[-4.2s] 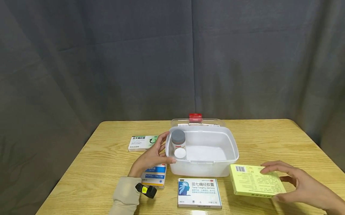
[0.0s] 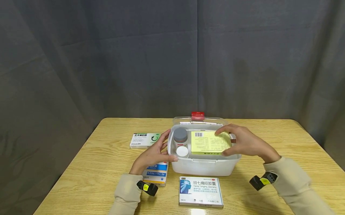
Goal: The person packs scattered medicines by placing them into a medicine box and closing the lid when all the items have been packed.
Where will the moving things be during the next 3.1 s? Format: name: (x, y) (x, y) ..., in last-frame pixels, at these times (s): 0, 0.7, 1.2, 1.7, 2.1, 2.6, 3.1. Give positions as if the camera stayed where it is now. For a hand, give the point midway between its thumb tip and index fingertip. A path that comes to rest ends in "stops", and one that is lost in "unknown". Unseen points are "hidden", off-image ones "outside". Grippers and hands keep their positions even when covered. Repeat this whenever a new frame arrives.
yellow medicine carton: (211, 143) (208, 147) (208, 150) (207, 152) (207, 154) hidden hidden
right hand: (217, 142) (214, 146) (212, 148) (210, 150) (213, 153) unknown

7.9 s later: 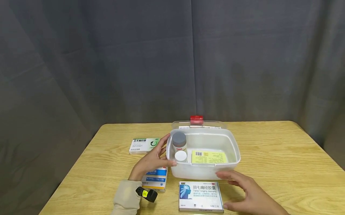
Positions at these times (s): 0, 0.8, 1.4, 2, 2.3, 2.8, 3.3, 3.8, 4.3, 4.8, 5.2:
white medicine carton with blue head picture: (201, 196) (201, 196) (201, 196) (201, 196) (201, 196) (201, 197) (201, 198) (201, 198) (202, 194) (205, 185) (206, 176)
right hand: (218, 184) (214, 186) (212, 191) (211, 193) (211, 195) (211, 194) (213, 193) (214, 192) (217, 190) (221, 184) (224, 176)

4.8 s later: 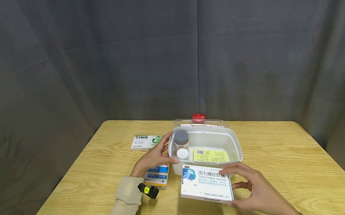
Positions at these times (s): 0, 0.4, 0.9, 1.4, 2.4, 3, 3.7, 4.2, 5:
white medicine carton with blue head picture: (206, 183) (208, 175) (210, 163) (212, 156) (213, 144) (213, 143) (210, 147) (208, 149) (209, 151)
right hand: (223, 183) (226, 175) (227, 165) (228, 159) (227, 147) (226, 145) (223, 148) (219, 149) (218, 150)

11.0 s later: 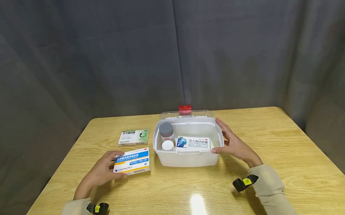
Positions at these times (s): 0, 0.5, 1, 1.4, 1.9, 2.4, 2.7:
white medicine carton with blue and orange stripes: (132, 162) (126, 157) (123, 148) (124, 144) (129, 138) (136, 133) hidden
left hand: (130, 160) (123, 157) (120, 149) (120, 146) (124, 140) (131, 135) unknown

